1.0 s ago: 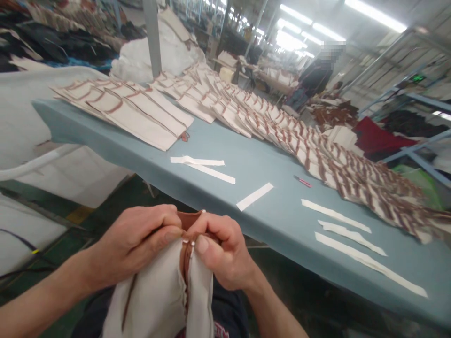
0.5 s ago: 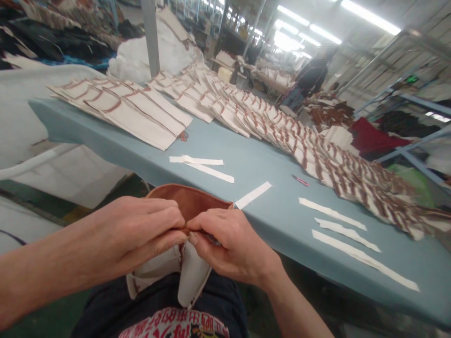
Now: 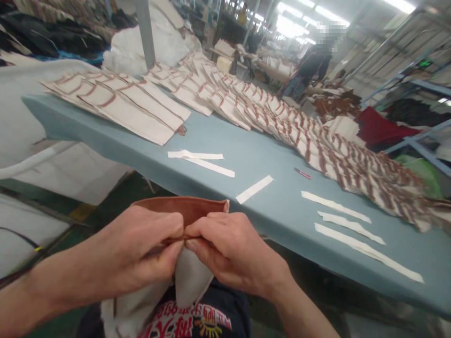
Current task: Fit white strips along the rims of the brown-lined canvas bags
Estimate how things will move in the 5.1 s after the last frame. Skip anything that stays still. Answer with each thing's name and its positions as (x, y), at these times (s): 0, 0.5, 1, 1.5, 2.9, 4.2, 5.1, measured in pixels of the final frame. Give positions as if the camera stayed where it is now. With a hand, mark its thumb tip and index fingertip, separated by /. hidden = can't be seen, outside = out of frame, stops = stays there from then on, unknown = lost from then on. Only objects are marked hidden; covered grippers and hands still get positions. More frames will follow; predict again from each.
brown-lined cream canvas bag: (173, 274) (175, 279) (174, 279) (171, 267) (191, 261) (216, 254) (203, 275)
left hand: (172, 237)/(156, 258) (172, 238)/(158, 263) (190, 230)/(171, 259) (194, 217)/(172, 243) (162, 181)/(177, 226) (210, 208)/(200, 230) (191, 231)/(199, 243)
right hand: (181, 240)/(181, 247) (170, 271)/(192, 260) (164, 249)/(205, 244) (189, 227)/(202, 235) (217, 213)/(223, 224) (216, 219)/(223, 228) (206, 237)/(214, 243)

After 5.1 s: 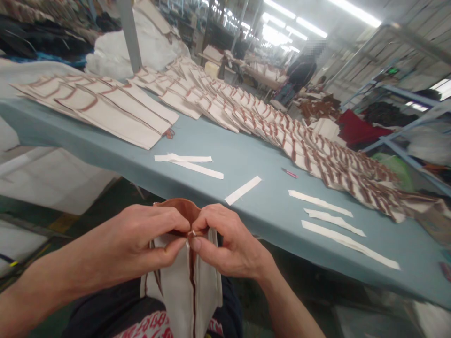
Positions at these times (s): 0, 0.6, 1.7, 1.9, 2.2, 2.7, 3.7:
brown-lined cream canvas bag: (185, 280) (178, 283) (173, 291) (174, 291) (174, 290) (173, 295) (189, 282)
left hand: (175, 236)/(182, 247) (180, 234)/(170, 249) (174, 240)/(162, 252) (173, 241)/(164, 256) (172, 244)/(157, 257) (164, 237)/(158, 255) unknown
right hand: (189, 241)/(197, 246) (177, 246)/(192, 251) (180, 240)/(183, 244) (185, 239)/(184, 248) (182, 239)/(188, 244) (179, 244)/(189, 244) (188, 237)/(195, 238)

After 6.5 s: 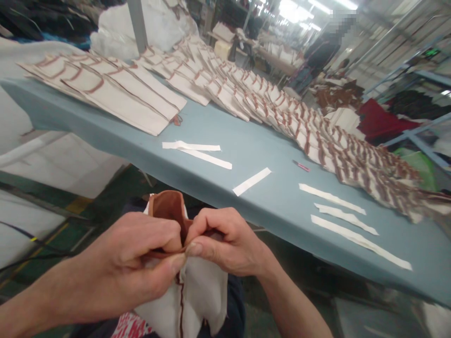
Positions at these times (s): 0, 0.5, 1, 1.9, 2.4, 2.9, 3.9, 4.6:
brown-lined cream canvas bag: (187, 282) (186, 273) (177, 261) (179, 262) (181, 229) (195, 233) (189, 250) (174, 257)
right hand: (167, 257)/(194, 254) (201, 224)/(208, 230) (215, 229)/(222, 231) unknown

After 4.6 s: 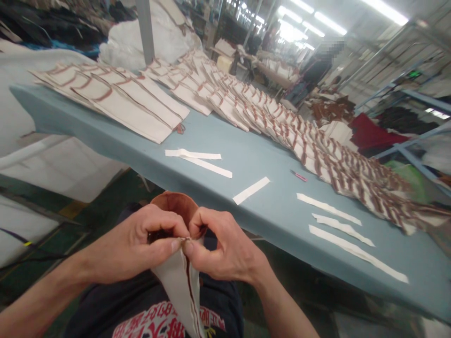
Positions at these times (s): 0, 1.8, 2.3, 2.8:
brown-lined cream canvas bag: (178, 266) (187, 273) (182, 268) (154, 217)
left hand: (183, 239)/(178, 258) (175, 235)/(171, 249) (174, 231)/(159, 248) (176, 209)/(180, 225)
right hand: (183, 248)/(198, 243) (186, 245)/(197, 248) (180, 235)/(187, 242) (186, 216)/(187, 222)

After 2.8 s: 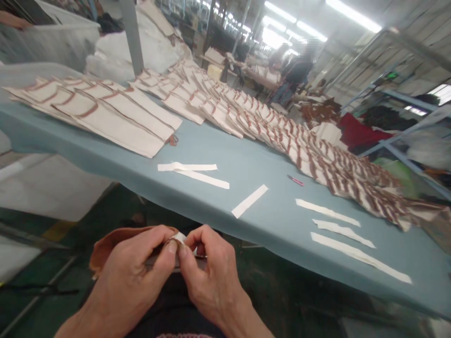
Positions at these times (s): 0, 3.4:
brown-lined cream canvas bag: (144, 252) (197, 312)
white fabric strip: (187, 167) (228, 204)
left hand: (169, 240)/(174, 257) (215, 260)/(213, 255)

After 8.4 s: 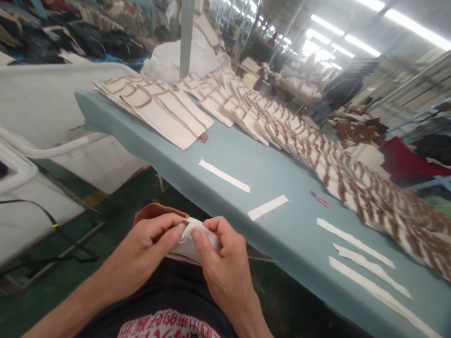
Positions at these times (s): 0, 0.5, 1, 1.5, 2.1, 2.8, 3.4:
brown-lined cream canvas bag: (171, 239) (173, 246) (174, 241) (173, 235) (178, 235) (183, 236) (181, 237)
left hand: (186, 224)/(189, 238) (186, 226)/(188, 242) (185, 222)/(193, 231) (190, 234)/(197, 233) (189, 224)/(198, 234) (185, 223)/(195, 235) (186, 220)/(181, 244)

